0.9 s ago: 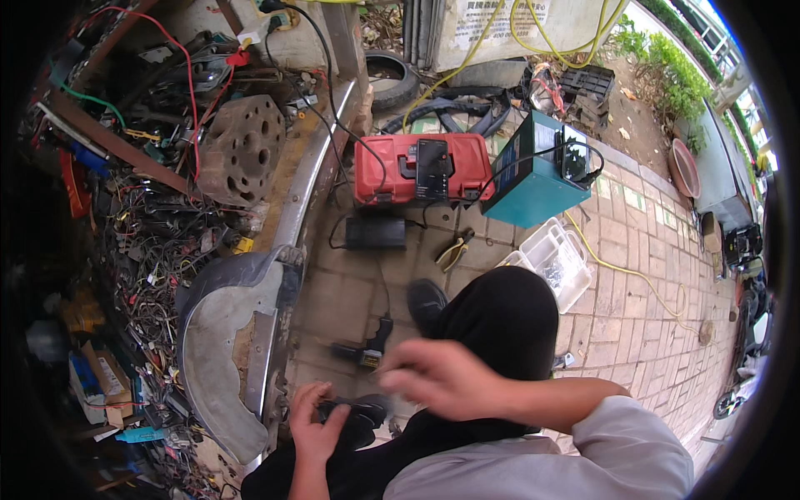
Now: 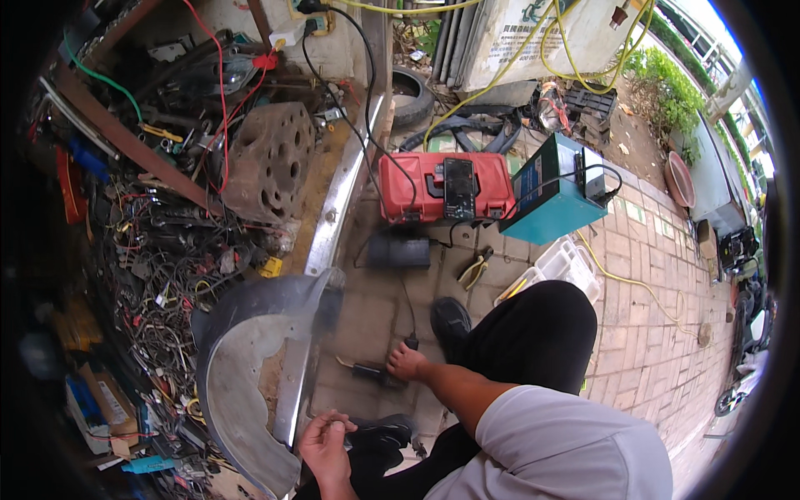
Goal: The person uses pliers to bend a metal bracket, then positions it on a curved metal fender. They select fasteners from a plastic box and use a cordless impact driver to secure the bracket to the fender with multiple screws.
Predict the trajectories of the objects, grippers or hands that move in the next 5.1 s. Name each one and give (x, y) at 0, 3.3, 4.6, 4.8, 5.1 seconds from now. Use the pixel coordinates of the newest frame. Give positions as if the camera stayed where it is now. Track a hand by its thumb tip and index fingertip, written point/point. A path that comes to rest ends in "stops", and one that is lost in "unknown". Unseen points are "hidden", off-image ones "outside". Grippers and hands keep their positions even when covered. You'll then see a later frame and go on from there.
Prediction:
black hot stapler welding gun: (386, 374) (367, 426) (416, 402) (416, 398) (415, 394)
left hand: (339, 423)/(332, 410) (243, 469)/(238, 459) (280, 492)/(269, 474) (281, 491)/(271, 466) (284, 493)/(274, 467)
right hand: (395, 372)/(393, 365) (398, 458)/(378, 442) (436, 440)/(423, 424) (438, 438)/(416, 419) (439, 435)/(407, 412)

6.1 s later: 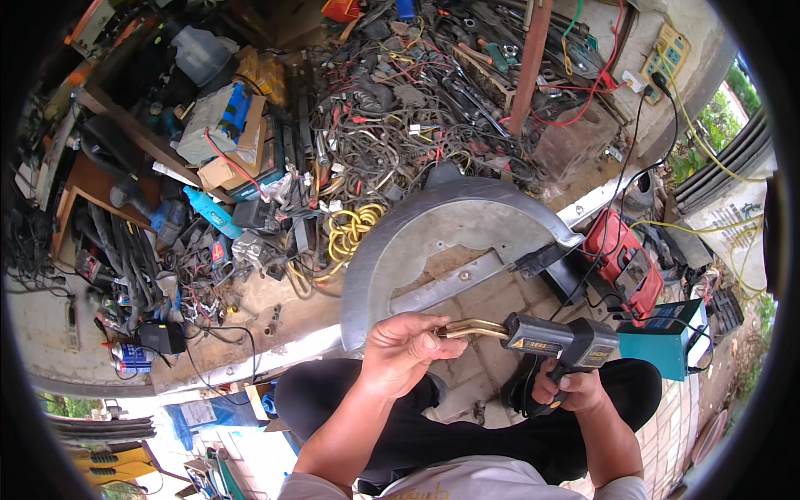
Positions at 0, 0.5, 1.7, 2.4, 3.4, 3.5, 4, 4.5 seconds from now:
black hot stapler welding gun: (570, 345) (559, 341) (549, 348) (551, 346) (492, 387) (478, 392) (457, 393) (465, 392)
left hand: (423, 343)/(434, 323) (426, 347)/(436, 329) (439, 359)/(450, 352) (440, 363)/(447, 352) (394, 304)/(419, 293) (406, 303)/(429, 291) (420, 299)/(425, 299) (433, 304)/(438, 291)
right hand: (563, 387)/(549, 370) (569, 378)/(546, 371) (570, 376)/(543, 379) (568, 375)/(543, 378) (511, 409)/(513, 381) (496, 406)/(499, 377) (661, 306)/(663, 289) (633, 289)/(640, 275)

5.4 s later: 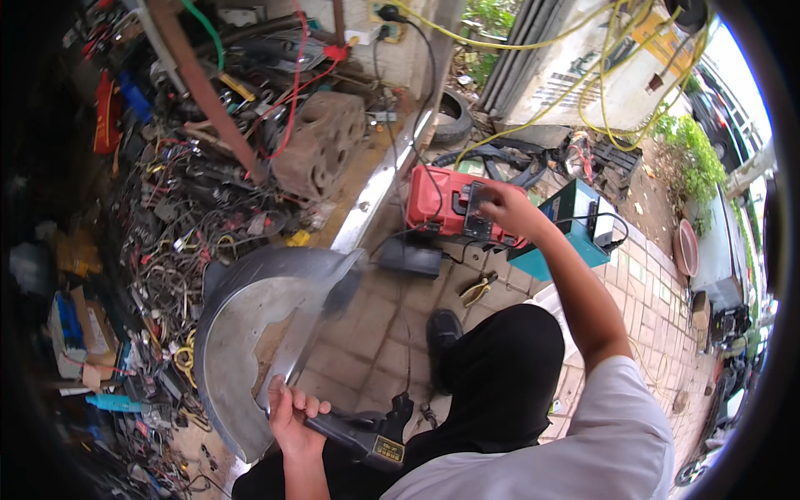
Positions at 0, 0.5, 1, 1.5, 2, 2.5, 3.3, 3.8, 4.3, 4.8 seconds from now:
black hot stapler welding gun: (366, 441) (367, 435) (299, 331) (257, 313) (255, 311) (255, 311) (251, 305) (248, 316) (243, 321) (223, 327)
left hand: (282, 391)/(279, 379) (277, 385)/(281, 383) (265, 371)/(262, 361) (272, 359)/(256, 344) stops
right hand: (486, 213)/(480, 193) (397, 440)/(363, 413) (326, 360)/(300, 314) (280, 332)/(265, 301) (278, 331)/(260, 296) (278, 330)/(260, 297) (278, 324)/(261, 294) (276, 333)/(257, 304) (276, 336)/(250, 304) (258, 329)/(232, 310)

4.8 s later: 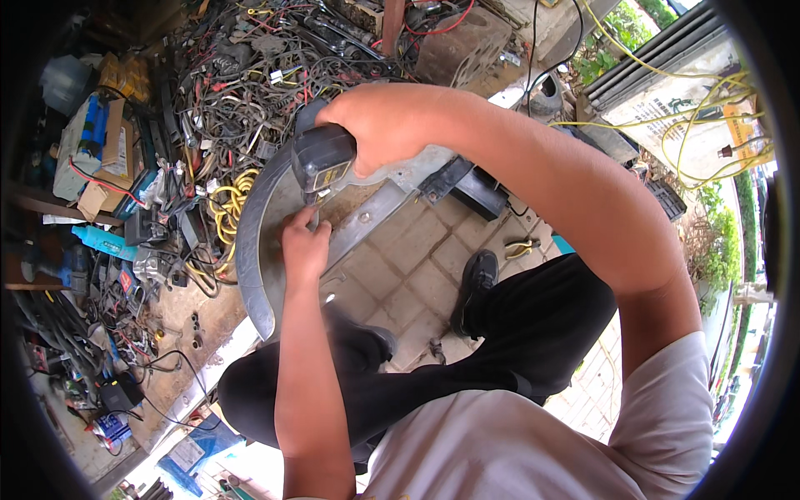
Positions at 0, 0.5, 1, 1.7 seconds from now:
black hot stapler welding gun: (321, 159) (342, 133) (341, 128) (343, 126)
right hand: (369, 172)/(339, 146) (384, 140)/(349, 105) (385, 139)/(351, 127) (391, 139)/(362, 128)

